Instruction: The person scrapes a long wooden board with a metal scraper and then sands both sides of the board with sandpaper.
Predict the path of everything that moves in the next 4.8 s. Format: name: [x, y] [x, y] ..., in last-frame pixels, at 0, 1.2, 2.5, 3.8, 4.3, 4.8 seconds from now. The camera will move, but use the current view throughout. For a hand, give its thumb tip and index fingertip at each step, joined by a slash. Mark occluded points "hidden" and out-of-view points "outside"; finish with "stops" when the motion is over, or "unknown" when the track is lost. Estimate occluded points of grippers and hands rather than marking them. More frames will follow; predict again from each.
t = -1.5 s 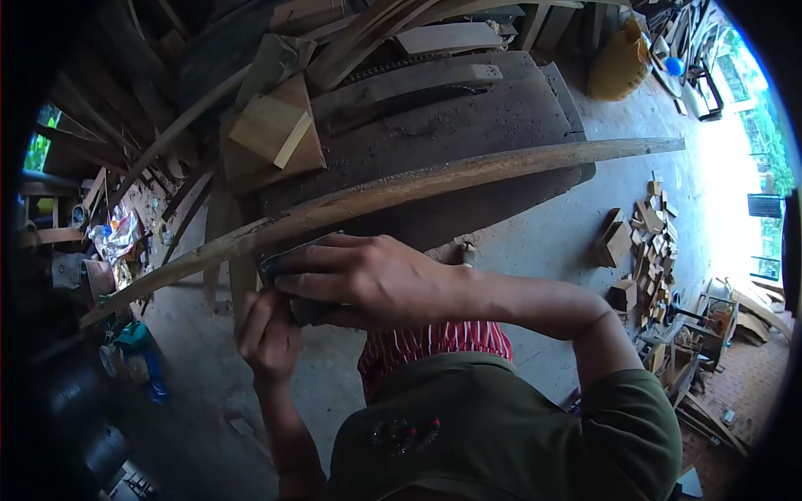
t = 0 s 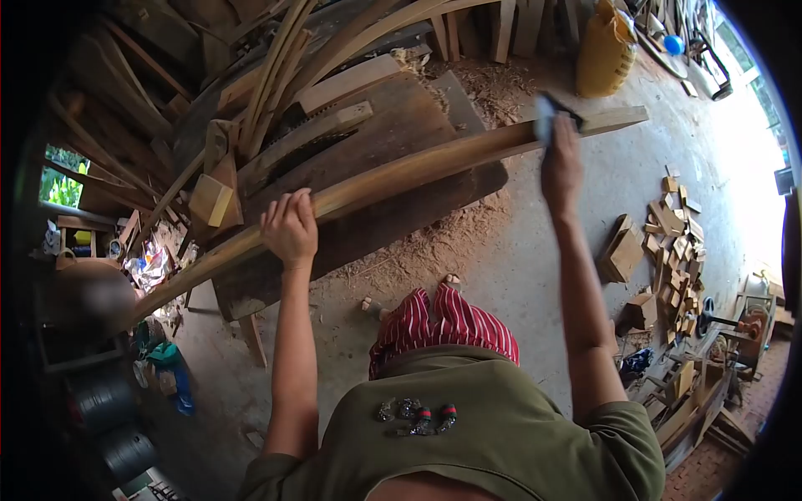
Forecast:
long wooden board: [376, 185] [426, 166] [246, 248] [266, 236] [285, 224] [324, 208]
dark sandpaper sheet: [556, 119] [575, 119] [382, 163] [309, 196] [412, 141] [464, 126]
left hand: [304, 192]/[306, 189] [306, 189]/[306, 196] [211, 284]/[190, 274] [219, 294]/[194, 269] [217, 292]/[194, 269] [240, 251]/[215, 234]
right hand: [555, 142]/[551, 114] [595, 139]/[580, 112] [389, 188]/[374, 161] [323, 225]/[309, 197] [418, 173]/[409, 142] [470, 157]/[460, 124]

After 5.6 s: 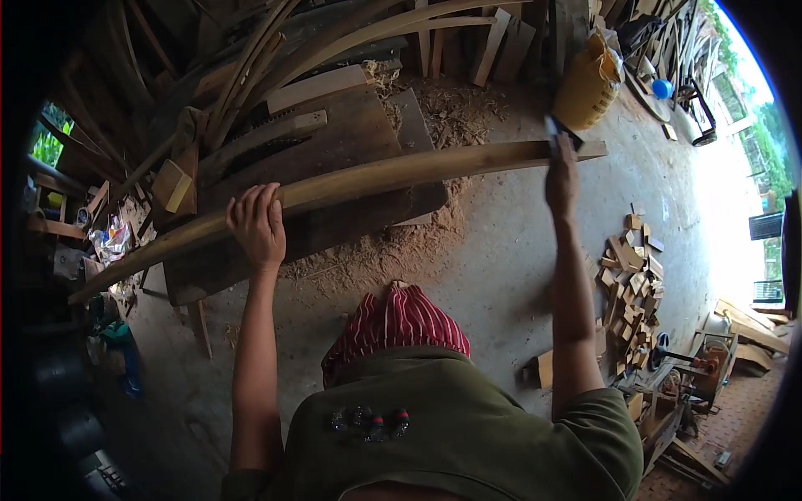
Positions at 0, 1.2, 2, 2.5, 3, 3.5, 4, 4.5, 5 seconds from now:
long wooden board: [332, 188] [347, 185] [350, 188] [352, 183] [350, 184] [357, 182] [331, 189] [231, 218] [168, 254]
dark sandpaper sheet: [563, 135] [607, 133] [598, 134] [606, 132] [592, 154] [612, 144] [599, 134] [580, 132] [389, 152]
left hand: [277, 200]/[276, 183] [271, 194]/[272, 186] [271, 198]/[274, 189] [272, 192]/[274, 186] [271, 190]/[273, 186] [272, 190]/[274, 186] [273, 192]/[275, 188] [277, 191]/[275, 193] [267, 210]/[253, 193]
right hand: [557, 155]/[559, 133] [597, 140]/[597, 137] [595, 136]/[592, 136] [599, 141]/[599, 137] [580, 152]/[596, 146] [609, 145]/[607, 137] [601, 140]/[590, 126] [578, 130]/[568, 129] [398, 169]/[389, 143]

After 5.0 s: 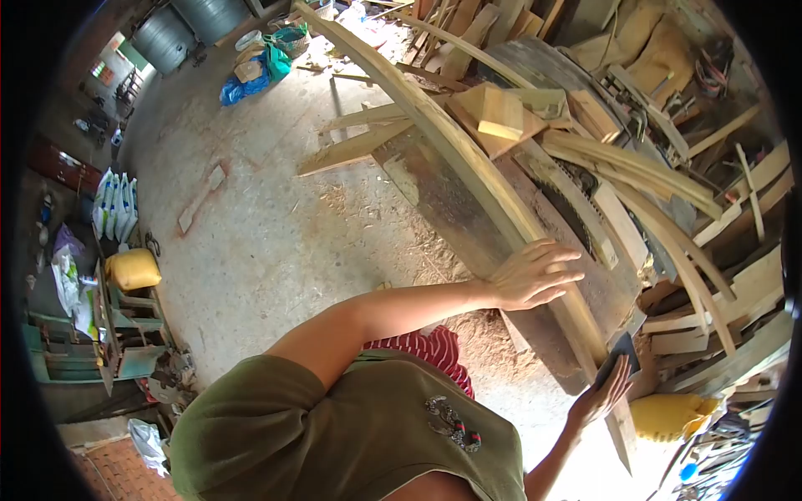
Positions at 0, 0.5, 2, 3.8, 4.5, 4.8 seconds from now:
long wooden board: [474, 169] [440, 130] [423, 112] [388, 70] [378, 58] [384, 68]
dark sandpaper sheet: [619, 361] [481, 140] [368, 47] [332, 21] [316, 3] outside
left hand: [568, 295]/[579, 275] [421, 167]/[426, 149] [397, 131]/[401, 103] [384, 65]/[397, 50] [383, 74]/[390, 60] [400, 70]/[401, 68]
right hand: [609, 374]/[624, 356] [478, 167]/[479, 133] [373, 63]/[359, 46] [337, 32]/[324, 22] [316, 11]/[311, 6] [306, 7]/[303, 0]

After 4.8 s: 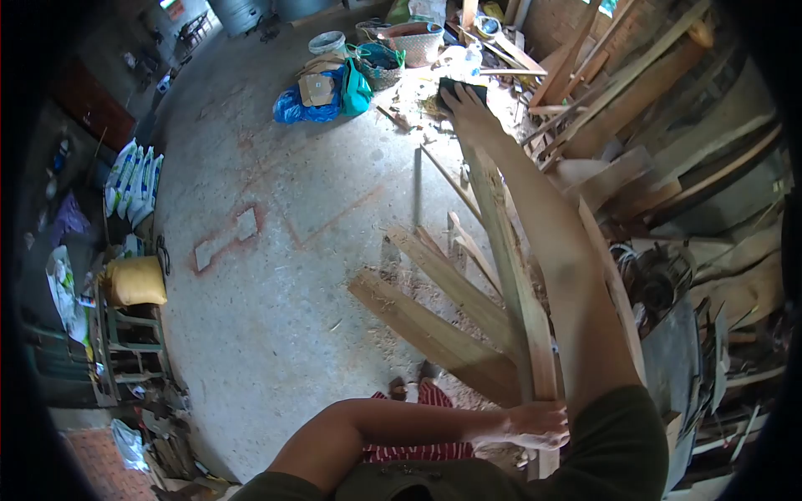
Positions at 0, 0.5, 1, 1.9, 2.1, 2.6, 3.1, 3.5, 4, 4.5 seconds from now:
long wooden board: [539, 395] [542, 454] outside outside outside outside outside outside outside outside
dark sandpaper sheet: [461, 95] [540, 302] outside outside outside outside outside outside outside outside
left hand: [555, 434]/[557, 427] [534, 465]/[547, 470] outside [576, 472]/[570, 456] [578, 472]/[572, 453] [576, 473]/[569, 452] [574, 470]/[584, 446] [552, 457]/[546, 441] [498, 452]/[500, 435] [482, 475]/[490, 466]
right hand: [448, 115]/[444, 90] [520, 335]/[517, 298] outside outside outside outside outside outside outside outside

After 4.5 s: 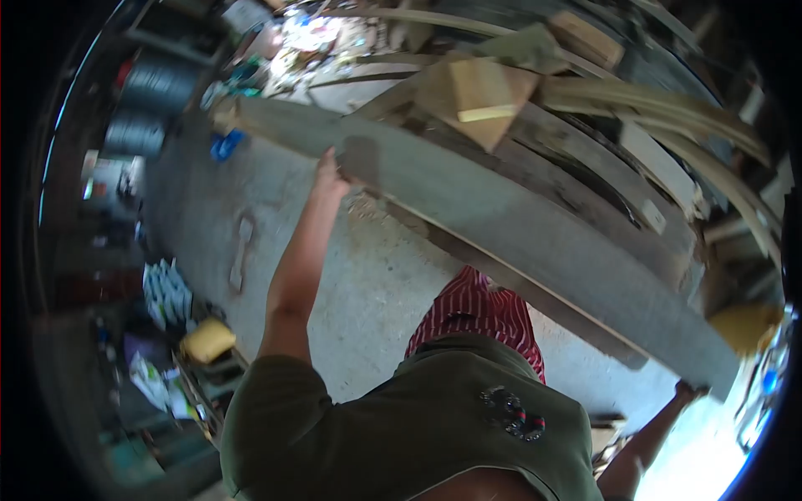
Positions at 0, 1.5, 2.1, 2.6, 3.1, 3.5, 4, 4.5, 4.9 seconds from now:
long wooden board: [489, 215] [540, 246] [466, 194] [470, 195] [467, 188] [463, 182] [535, 240] [515, 219] [559, 250]
dark sandpaper sheet: [693, 390] [689, 401] [683, 363] [696, 373] stops
left hand: [326, 147]/[349, 148] [342, 146]/[345, 161] [349, 151]/[348, 165] [373, 162]/[368, 175] [339, 146]/[347, 156] [334, 152]/[349, 151] [337, 149]/[330, 152] [589, 270]/[603, 242] [592, 263]/[599, 233]
right hand: [707, 363]/[701, 354] [677, 403]/[688, 404] [677, 358]/[688, 349] [689, 365]/[702, 358] [687, 366]/[702, 359] unknown

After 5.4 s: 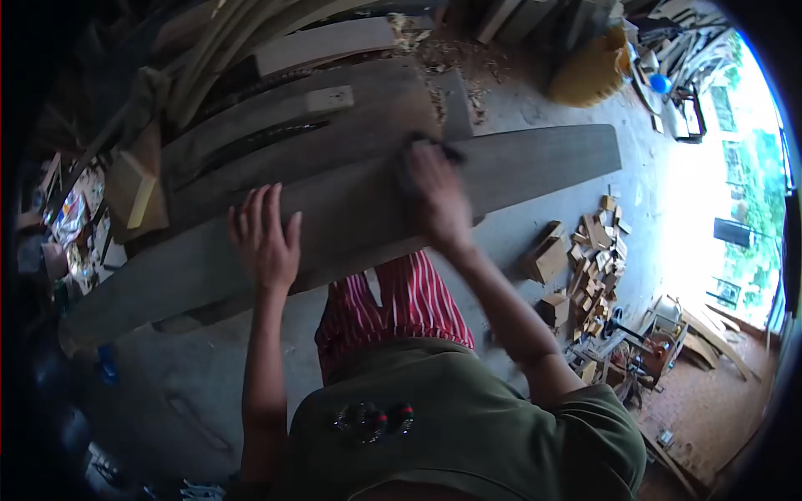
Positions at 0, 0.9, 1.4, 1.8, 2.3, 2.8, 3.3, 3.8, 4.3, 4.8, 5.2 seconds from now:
long wooden board: [345, 223] [418, 184] [426, 182] [432, 179] [418, 186] [316, 209] [314, 212] [241, 235] [241, 235] [241, 235] [270, 235]
dark sandpaper sheet: [430, 163] [604, 117] [597, 111] [613, 121] [626, 152] [608, 158] [550, 175] [277, 252] [285, 270] [399, 204] [490, 130]
left hand: [295, 213]/[276, 185] [454, 174]/[444, 144] [453, 172]/[445, 144] [450, 172]/[445, 143] [446, 173]/[441, 145] [446, 176]/[424, 151] [334, 289]/[314, 274] [308, 348]/[298, 338] [312, 369]/[302, 359] [308, 309]/[276, 303] [279, 262]/[236, 269]
right hand: [426, 197]/[417, 153] [584, 115]/[581, 114] [587, 114]/[584, 112] [604, 123]/[599, 121] [611, 170]/[615, 148] [593, 165]/[592, 146] [548, 192]/[536, 177] [309, 262]/[270, 265] [312, 277]/[272, 284] [424, 218]/[387, 210] [480, 155]/[476, 130]

